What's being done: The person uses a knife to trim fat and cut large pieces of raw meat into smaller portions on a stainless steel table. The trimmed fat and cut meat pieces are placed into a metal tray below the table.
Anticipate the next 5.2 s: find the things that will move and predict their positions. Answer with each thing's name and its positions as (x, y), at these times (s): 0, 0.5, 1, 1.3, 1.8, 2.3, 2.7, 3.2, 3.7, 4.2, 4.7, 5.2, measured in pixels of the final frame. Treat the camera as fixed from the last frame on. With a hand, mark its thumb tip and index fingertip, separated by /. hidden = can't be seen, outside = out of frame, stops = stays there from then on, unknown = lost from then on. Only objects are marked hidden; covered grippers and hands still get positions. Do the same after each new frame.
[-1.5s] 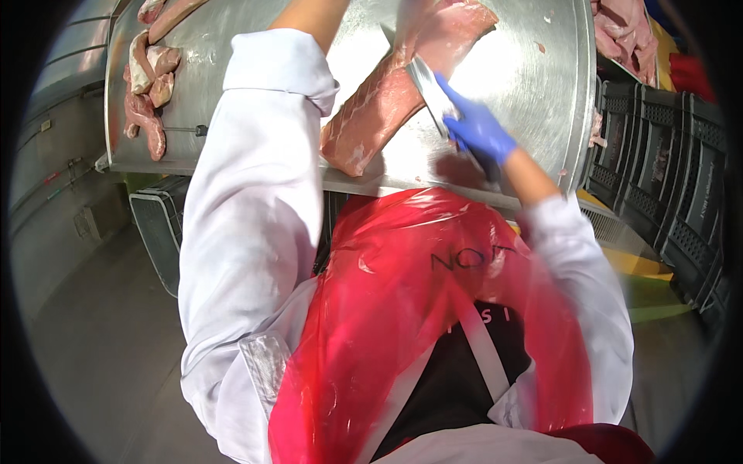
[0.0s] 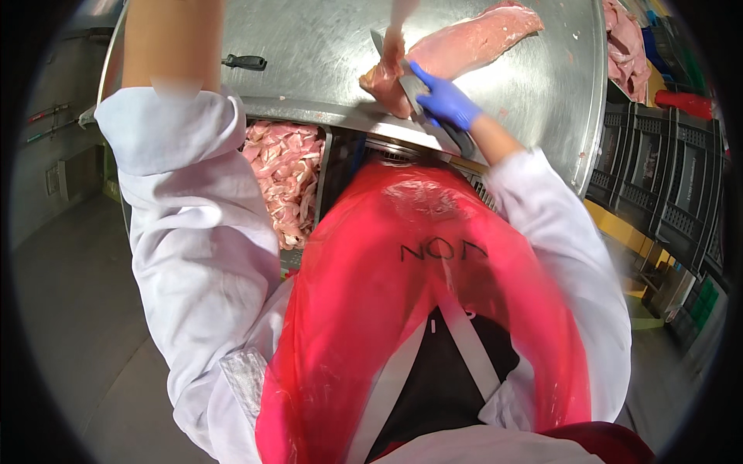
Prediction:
large black-handled knife: (418, 95) (379, 135) (371, 122) (503, 104) (549, 144) (571, 130) (558, 110) (507, 44) (502, 91) (468, 23) (449, 86) (416, 53)
long pork loin: (455, 50) (455, 50) (455, 50) (455, 50) (431, 24) (432, 46) (425, 42) (407, 42) (425, 45) (399, 48) stops
strip of white fat: hidden hidden hidden hidden hidden hidden hidden hidden hidden (508, 23) (475, 33) (461, 30)
right hand: (424, 107)/(417, 72) (382, 131)/(371, 91) (395, 145)/(379, 107) (503, 122)/(513, 86) (547, 158)/(561, 133) (569, 145)/(581, 124) (557, 124)/(568, 103) (514, 54)/(511, 28) (500, 83)/(496, 54) (475, 66)/(473, 55) (450, 93)/(454, 70) (412, 68)/(414, 53)

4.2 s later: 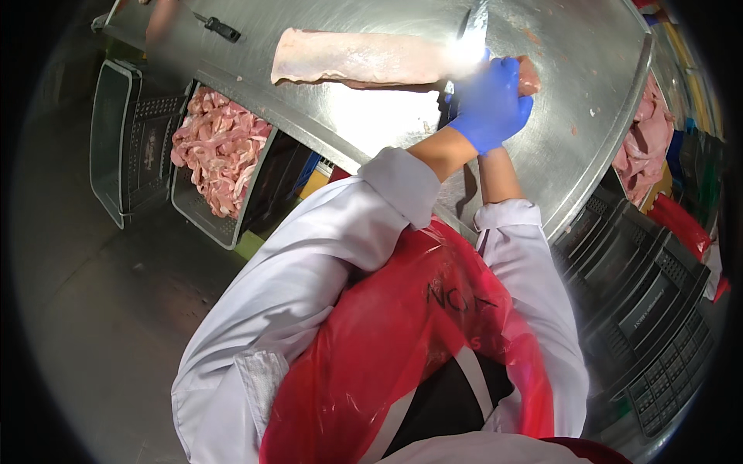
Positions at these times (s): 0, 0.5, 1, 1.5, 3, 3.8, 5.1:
large black-handled knife: (468, 52) (410, 117) (391, 68) (344, 95) hidden (454, 202) (548, 165)
strip of white fat: (511, 70) (457, 70) (433, 63) (395, 59) (649, 238) (475, 122) (485, 128)
left hand: (520, 91)/(506, 72) (531, 96)/(517, 67) (551, 117)/(536, 83) (562, 119)/(545, 66) unknown
right hand: (453, 103)/(459, 89) (406, 126)/(426, 101) (377, 85)/(392, 66) (339, 110)/(364, 73) (336, 115)/(344, 88) (468, 227)/(470, 189) (545, 184)/(564, 156)

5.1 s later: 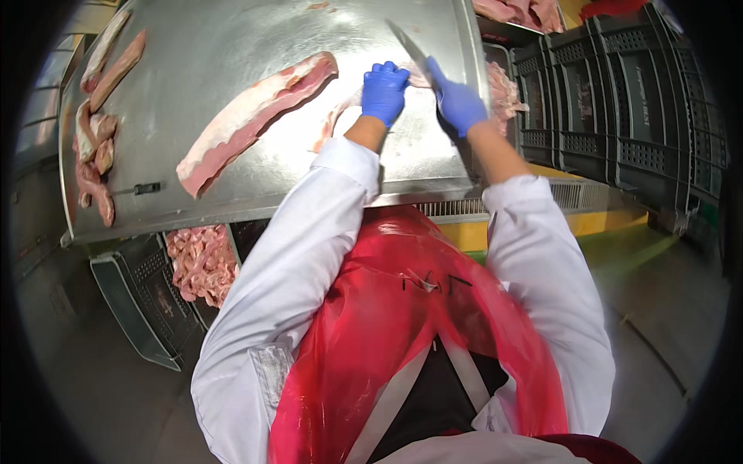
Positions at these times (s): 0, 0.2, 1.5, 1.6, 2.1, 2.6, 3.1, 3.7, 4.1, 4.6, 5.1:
large black-handled knife: (430, 75) (438, 117) (461, 119) (422, 109) (388, 75) (389, 80) (333, 98) (314, 75) (298, 110) (290, 120) (272, 130)
long pork loin: (253, 114) (253, 114) (253, 114) (253, 114) (253, 114) (245, 113) (233, 119) (235, 113) (227, 119) stops
strip of white fat: (354, 100) (398, 62) (336, 121) (275, 139) hidden hidden hidden hidden hidden hidden hidden
strip of white fat: hidden hidden hidden hidden hidden hidden hidden hidden (296, 41) (285, 79) (272, 82)
left hand: (408, 83)/(406, 77) (394, 64)/(392, 60) (342, 126)/(333, 123) (280, 142)/(273, 136) (204, 204)/(191, 193) (331, 64)/(317, 62) (309, 60)/(303, 66) (312, 49)/(308, 52) (292, 40)/(293, 44) (287, 39)/(289, 43) (247, 31)/(249, 37)
right hand: (444, 92)/(433, 57) (448, 137)/(448, 103) (462, 165)/(481, 131) (423, 137)/(439, 99) (379, 86)/(403, 58) (375, 93)/(401, 67) (337, 106)/(340, 72) (313, 92)/(320, 65) (295, 108)/(296, 97) (288, 139)/(292, 131) (264, 135)/(270, 118)

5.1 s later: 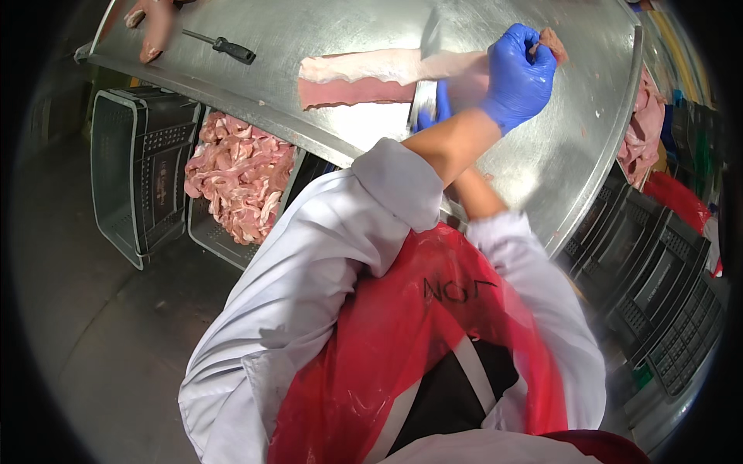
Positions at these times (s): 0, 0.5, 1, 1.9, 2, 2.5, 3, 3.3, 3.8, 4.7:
large black-handled knife: (425, 102) (386, 86) (341, 110) (321, 18) (416, 186) (526, 220) (489, 169) (497, 205) (571, 190) (598, 168)
strip of white fat: (459, 64) (472, 57) (471, 58) (603, 91) (618, 97) (548, 130) (535, 155) (528, 160) (554, 162) (535, 166)
left hand: (547, 50)/(541, 55) (585, 53)/(578, 53) (612, 38)/(603, 35) unknown
right hand: (418, 103)/(427, 88) (376, 93)/(382, 82) (334, 115)/(354, 80) (352, 76)/(370, 45) (386, 123)/(398, 89) (523, 244)/(538, 213) (497, 192)/(499, 159) (507, 225)/(504, 188) (562, 196)/(578, 177) (589, 171)/(612, 165)

